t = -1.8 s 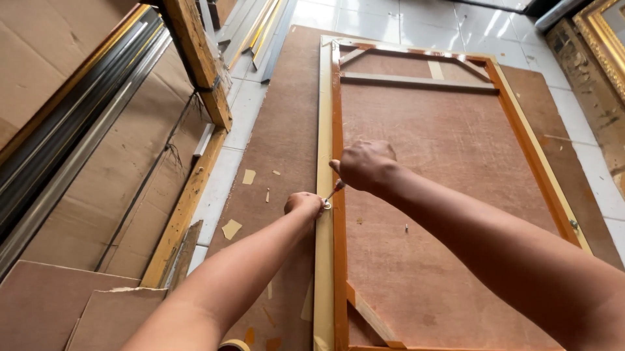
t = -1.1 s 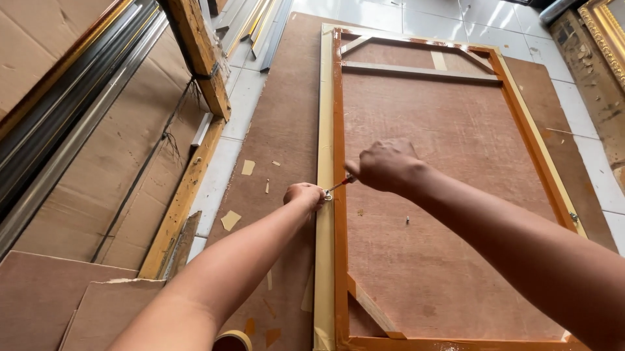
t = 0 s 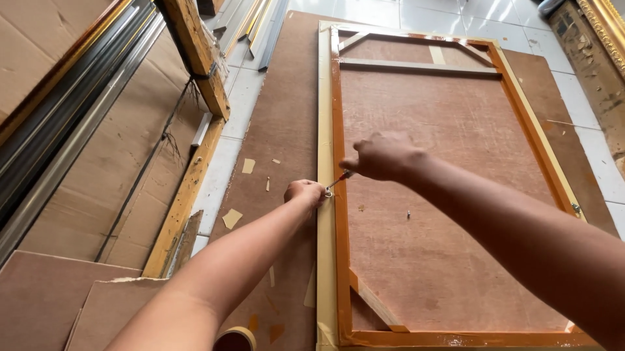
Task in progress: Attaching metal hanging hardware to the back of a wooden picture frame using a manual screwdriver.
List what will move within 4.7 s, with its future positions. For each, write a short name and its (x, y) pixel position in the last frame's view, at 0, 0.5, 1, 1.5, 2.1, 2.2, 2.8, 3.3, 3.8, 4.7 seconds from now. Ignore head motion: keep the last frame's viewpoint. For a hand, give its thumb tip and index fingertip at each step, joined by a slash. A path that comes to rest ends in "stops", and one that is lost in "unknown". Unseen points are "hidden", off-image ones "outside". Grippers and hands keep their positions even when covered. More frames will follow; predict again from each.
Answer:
left hand: (324, 196)/(323, 190) (327, 202)/(324, 187) (331, 205)/(324, 192) stops
right hand: (348, 166)/(355, 163) (350, 166)/(354, 167) (354, 163)/(358, 165) (352, 167)/(358, 167) (356, 178)/(340, 183) (349, 177)/(343, 182) (342, 165)/(350, 174) (348, 166)/(354, 176) (345, 167)/(353, 178) (341, 169)/(340, 175)

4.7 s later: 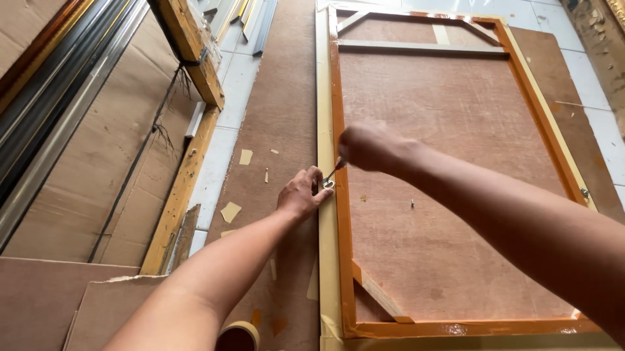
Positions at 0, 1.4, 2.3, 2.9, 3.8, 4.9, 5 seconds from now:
left hand: (330, 193)/(319, 182) (329, 191)/(319, 182) (331, 186)/(320, 182) (329, 188)/(324, 179) (330, 190)/(319, 182) (324, 205)/(327, 183) (323, 206)/(328, 184)
right hand: (338, 154)/(338, 159) (341, 160)/(340, 163) (369, 164)/(347, 155) (356, 157)/(335, 146) (345, 157)/(347, 151) (345, 148)/(354, 147) (347, 162)/(346, 144)

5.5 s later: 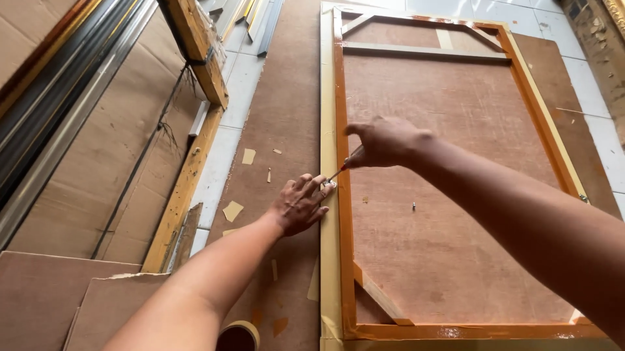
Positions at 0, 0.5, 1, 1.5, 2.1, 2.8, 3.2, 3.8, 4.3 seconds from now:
screwdriver with clear and red handle: (348, 164) (337, 161) (344, 161) (360, 168) (494, 195) (467, 186) (400, 177) (357, 174) (357, 168)
small metal screw: (414, 207) (414, 207) (414, 207) (414, 207) hidden hidden hidden (322, 188) (325, 184)
left hand: (327, 207)/(334, 185) (331, 213)/(334, 183) (335, 213)/(335, 182) (341, 211)/(339, 182) (417, 216)/(422, 214) (399, 204)/(396, 203) (329, 178)/(324, 180) (321, 188)/(322, 185) (325, 186)/(325, 184)
right hand: (351, 161)/(350, 139) (330, 157)/(336, 152) (338, 151)/(346, 151) (357, 157)/(367, 166) (511, 190)/(501, 196) (484, 184)/(472, 189) (413, 175)/(408, 176) (365, 173)/(357, 166) (366, 169)/(360, 165)

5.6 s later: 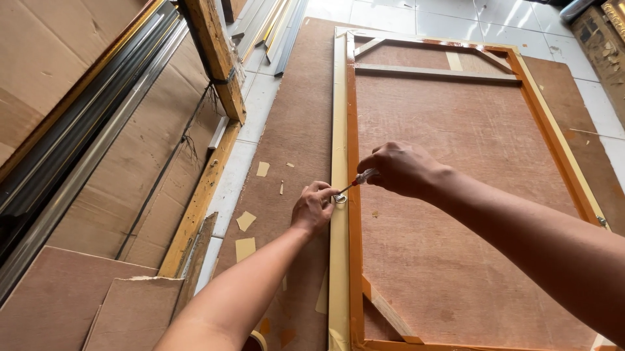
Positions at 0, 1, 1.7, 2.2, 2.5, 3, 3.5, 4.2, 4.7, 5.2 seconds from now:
screwdriver with clear and red handle: (359, 179) (348, 185) (348, 181) (357, 181) (350, 178) (341, 180) (339, 187) (349, 176) (356, 185) (356, 177)
left hand: (330, 204)/(339, 195) (325, 212)/(336, 195) (344, 236)/(344, 205) (339, 237)/(343, 204) stops
right hand: (372, 181)/(361, 177) (354, 187)/(348, 188) (350, 179)/(356, 189) (364, 182)/(354, 180) (347, 169)/(353, 165) (335, 177)/(348, 177) (335, 178)/(337, 177) (349, 164)/(357, 164) (357, 173)/(362, 181) (359, 167)/(355, 168)

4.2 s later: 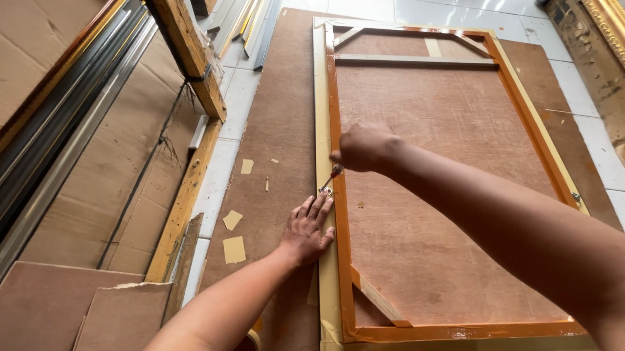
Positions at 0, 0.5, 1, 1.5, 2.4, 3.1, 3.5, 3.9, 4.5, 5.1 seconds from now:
right hand: (334, 160)/(343, 159) (344, 169)/(348, 176) (345, 163)/(341, 164) (332, 158)/(337, 163) (335, 176)/(340, 184) (336, 169)/(341, 169) (336, 166)/(344, 174) (338, 172)/(332, 177) (335, 167)/(341, 166) (340, 175)/(339, 159)

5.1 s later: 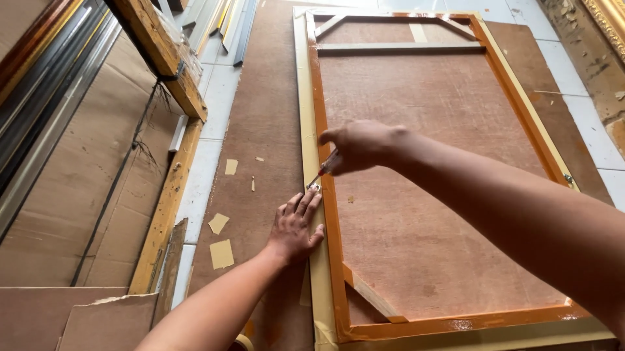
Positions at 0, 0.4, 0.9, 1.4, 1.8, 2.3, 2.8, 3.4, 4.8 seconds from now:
left hand: (319, 225)/(319, 191) (319, 226)/(320, 191) (320, 226)/(320, 192) (321, 226)/(320, 192) (324, 227)/(321, 193) (321, 228)/(321, 193) (319, 228)/(320, 192) (325, 228)/(323, 197) (333, 232)/(327, 199)
right hand: (327, 165)/(326, 149) (331, 158)/(336, 161) (329, 155)/(341, 166) (324, 161)/(332, 172) (318, 172)/(327, 175) (322, 168)/(319, 170) stops

